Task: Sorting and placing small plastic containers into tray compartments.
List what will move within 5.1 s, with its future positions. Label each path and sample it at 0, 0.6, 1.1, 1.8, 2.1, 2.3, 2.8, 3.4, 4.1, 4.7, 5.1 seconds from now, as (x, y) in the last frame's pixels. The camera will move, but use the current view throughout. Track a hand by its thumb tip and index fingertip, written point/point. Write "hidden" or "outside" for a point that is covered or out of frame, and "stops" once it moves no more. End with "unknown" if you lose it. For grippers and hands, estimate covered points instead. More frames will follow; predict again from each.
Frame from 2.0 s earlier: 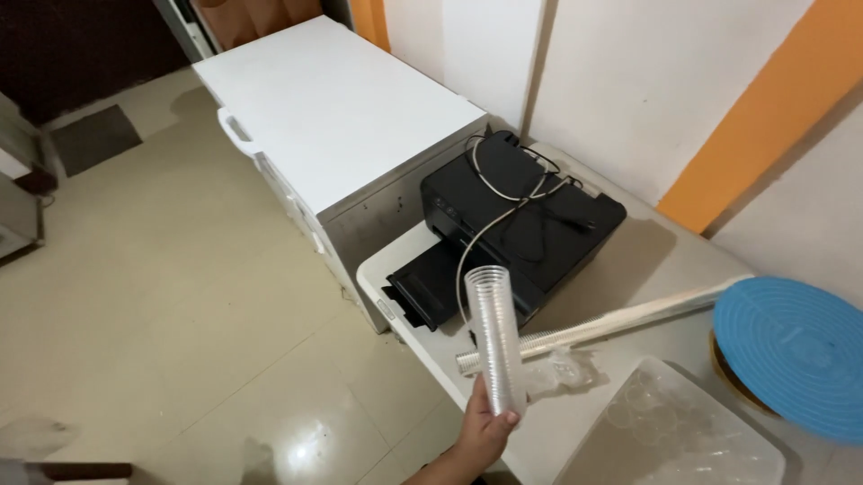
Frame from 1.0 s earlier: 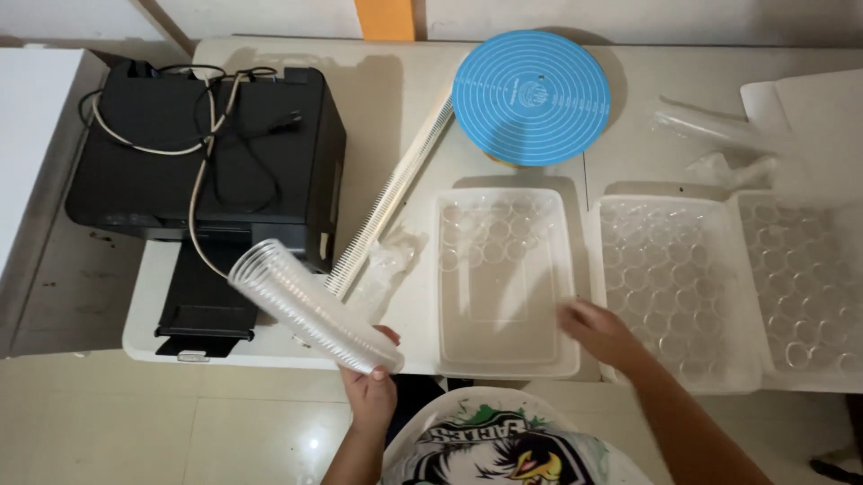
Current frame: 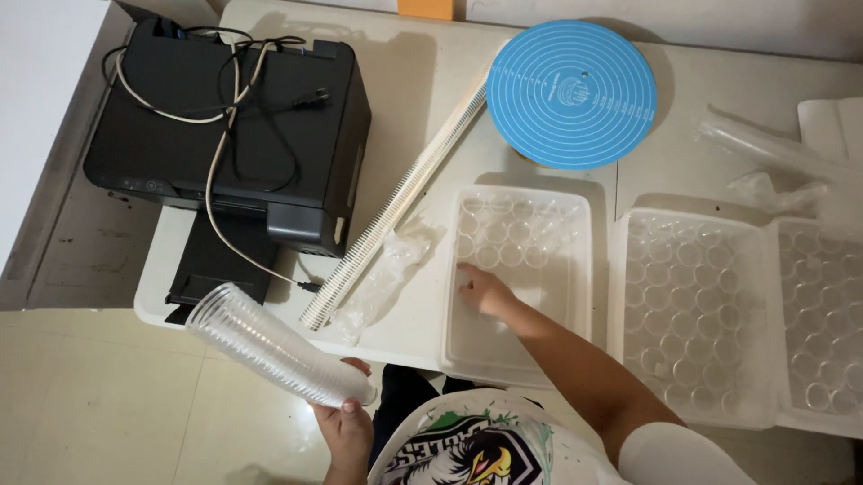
stack of clear plastic cups: (279, 350) (296, 337) (288, 340) (287, 336) (359, 311) (395, 286) (392, 265) (333, 303) (346, 313) (351, 323) (347, 329)
small clear plastic cup: hidden hidden hidden hidden hidden (486, 352) (528, 294) (562, 268) (560, 274) (558, 294) (561, 283)
left hand: (352, 396)/(331, 365) (361, 390)/(334, 359) (354, 392)/(330, 362) (353, 390)/(331, 358) (413, 372)/(423, 340) (450, 358)/(459, 326) (451, 351)/(459, 312) (395, 369)/(395, 333) (404, 377)/(387, 332) (407, 385)/(393, 348) (404, 390)/(381, 346)
right hand: (462, 290)/(461, 266) (483, 290)/(489, 268) (500, 246)/(499, 225) (548, 261)/(548, 241) (466, 356)/(457, 335) (446, 372)/(444, 341) (513, 310)/(512, 287) (541, 274)/(570, 269) (547, 281)/(563, 282) (541, 298)/(560, 296) (542, 283)/(564, 284)

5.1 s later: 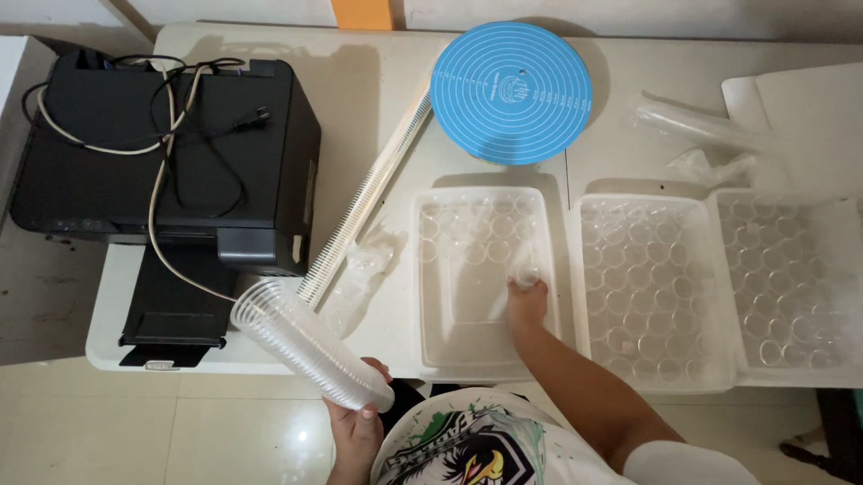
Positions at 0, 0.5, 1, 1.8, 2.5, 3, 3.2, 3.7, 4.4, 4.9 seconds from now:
stack of clear plastic cups: (310, 348) (301, 352) (225, 343) (190, 420) (319, 373) (353, 346) (342, 340) (328, 352) (283, 344) (260, 344)
small clear plastic cup: (526, 276) (523, 271) hidden hidden hidden (512, 264) stops
small clear plastic cup: hidden hidden hidden hidden hidden hidden (398, 378) (407, 367) (387, 388) (392, 397)
left hand: (373, 402)/(348, 361) (367, 406)/(344, 369) (293, 396)/(260, 357) outside/(195, 437) (346, 437)/(340, 379) (398, 400)/(390, 354) (385, 403)/(373, 353) (379, 396)/(366, 347) (356, 374)/(304, 353) (339, 370)/(294, 353)
right hand: (509, 279)/(531, 277) (512, 281)/(534, 273) (532, 382)/(516, 357) outside/(239, 427) (348, 429)/(358, 367) (395, 392)/(393, 338) (391, 393)/(381, 355) (404, 387)/(401, 338) (388, 404)/(392, 361) (384, 413)/(385, 356)

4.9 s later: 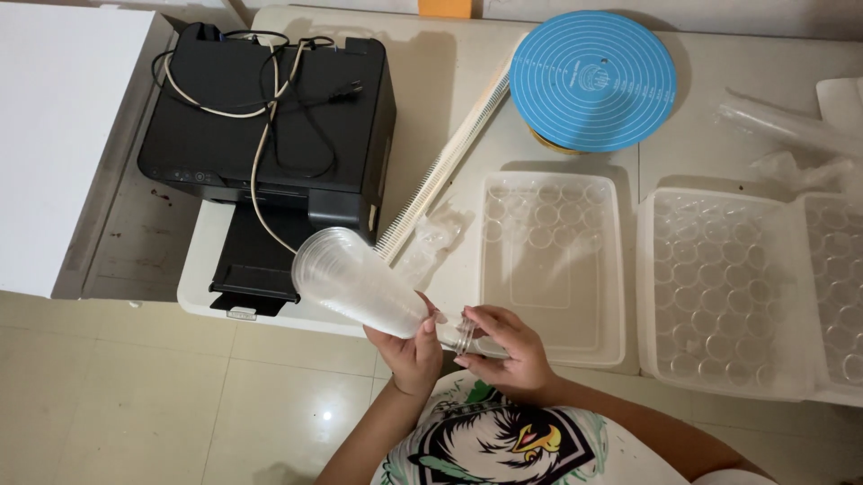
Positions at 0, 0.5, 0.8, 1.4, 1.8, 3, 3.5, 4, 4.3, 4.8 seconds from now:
stack of clear plastic cups: (360, 283) (355, 287) (352, 283) (363, 284) (360, 280) (256, 331) (354, 293) (370, 286) (349, 321) (385, 307)
small clear plastic cup: (481, 339) (475, 344) (474, 343) (476, 337) (477, 340) (488, 257) (494, 252) stops
small clear plastic cup: hidden hidden hidden hidden (445, 326) (370, 347) (456, 331) (523, 283) (510, 260) (516, 255)
left hand: (427, 316)/(388, 295) (428, 323)/(380, 300) (425, 319)/(379, 298) (432, 315)/(381, 293) (425, 312)/(380, 290) (348, 348)/(283, 339) (428, 324)/(380, 291) (438, 321)/(391, 288) (417, 339)/(367, 310) (443, 338)/(430, 306)
right hand: (461, 362)/(469, 308) (459, 367)/(461, 317) (456, 361)/(463, 318) (460, 357)/(467, 309) (466, 359)/(463, 315) (486, 281)/(499, 251) (450, 368)/(446, 328) (501, 313)/(509, 279) (503, 282)/(516, 253) (472, 335)/(468, 304)

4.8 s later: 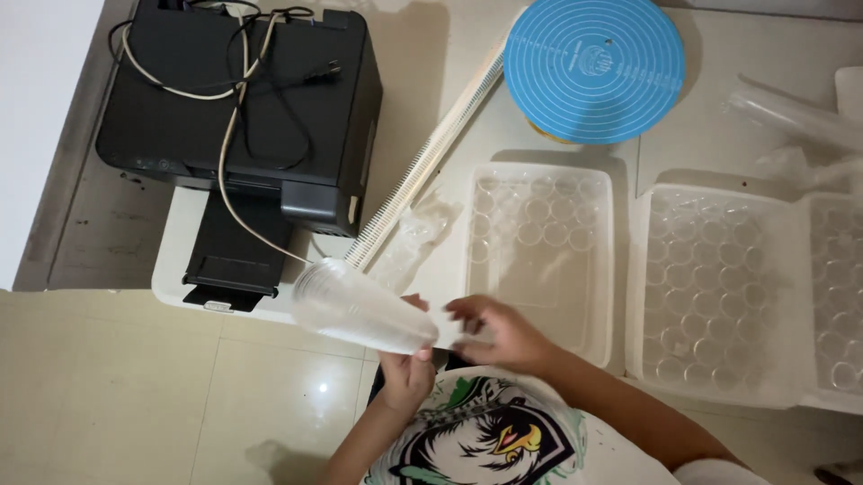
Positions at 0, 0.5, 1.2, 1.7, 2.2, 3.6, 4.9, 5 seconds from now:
stack of clear plastic cups: (364, 310) (394, 305) (368, 317) (435, 313) (452, 323) (431, 319) (415, 327) (416, 324)
small clear plastic cup: (452, 327) (482, 326) (525, 258) stops
small clear plastic cup: hidden hidden hidden (496, 320) (511, 326) (550, 260) stops
small clear plastic cup: hidden hidden hidden hidden hidden (499, 328) (570, 269) (572, 267)
left hand: (424, 344)/(412, 308) (459, 344)/(455, 314) (432, 343)/(424, 303) (476, 338)/(482, 312) (495, 340)/(493, 297) (482, 340)/(484, 314) (463, 340)/(462, 318) (462, 339)/(463, 317)
right hand: (457, 337)/(454, 304) (475, 339)/(470, 302) (529, 286)/(546, 259) (473, 340)/(473, 295) (477, 344)/(485, 301) (472, 344)/(475, 300) (556, 274)/(580, 265) (555, 282)/(582, 269)

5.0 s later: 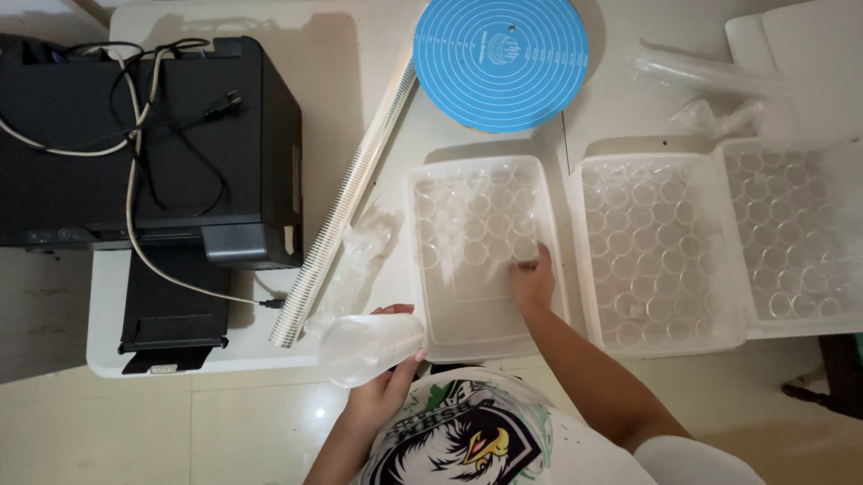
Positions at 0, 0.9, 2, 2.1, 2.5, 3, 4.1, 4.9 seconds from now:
stack of clear plastic cups: (371, 346) (407, 359) (355, 361) (360, 358) (391, 349) (394, 342) (393, 345) (421, 344)
small clear plastic cup: hidden (448, 338) (430, 282) stops
small clear plastic cup: hidden hidden hidden hidden (441, 337) (450, 332) (453, 279) (453, 279)
left hand: (421, 350)/(417, 328) (435, 353)/(417, 310) (397, 365)/(381, 336) (400, 363)/(384, 335) (421, 354)/(410, 328) (426, 354)/(420, 332) (425, 353)/(411, 328) (455, 351)/(430, 314)
right hand: (513, 268)/(536, 249) (431, 351)/(425, 312) (440, 295)/(450, 271) (443, 304)/(454, 281) (423, 354)/(413, 314) (433, 348)/(428, 313) (452, 331)/(458, 303) (440, 351)/(438, 315)

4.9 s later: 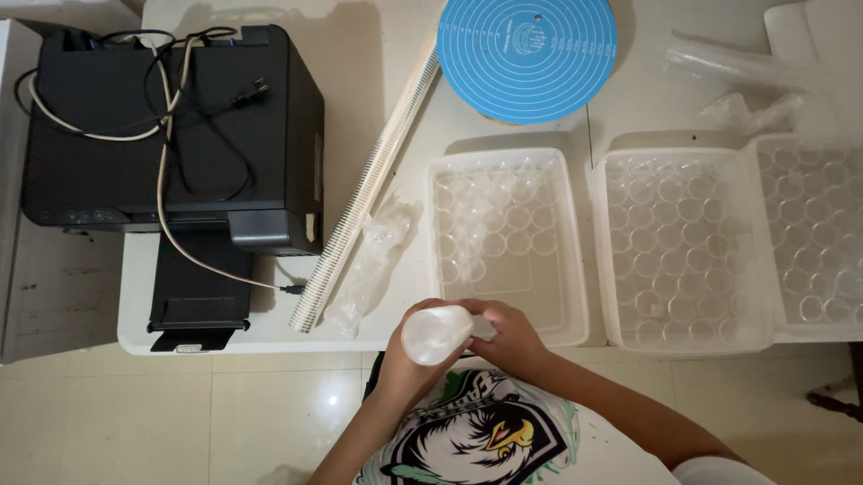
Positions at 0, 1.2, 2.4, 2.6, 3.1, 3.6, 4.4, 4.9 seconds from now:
stack of clear plastic cups: (437, 333) (429, 346) (406, 332) (362, 326) (434, 320) (459, 343) (419, 329) (429, 327)
small clear plastic cup: (481, 327) (472, 327) (472, 330) (458, 316) (474, 306) (455, 308) (463, 320) (467, 317)
left hand: (471, 341)/(447, 304) (460, 349)/(443, 313) (465, 339)/(451, 306) (434, 333)/(413, 303) (453, 351)/(441, 313) (460, 369)/(443, 320) (447, 347)/(420, 309) (457, 355)/(420, 313)
right hand: (455, 342)/(454, 306) (456, 346)/(445, 319) (449, 345)/(444, 309) (452, 335)/(447, 298) (462, 326)/(452, 290) (462, 324)/(442, 292) (472, 336)/(445, 298) (452, 349)/(446, 302)

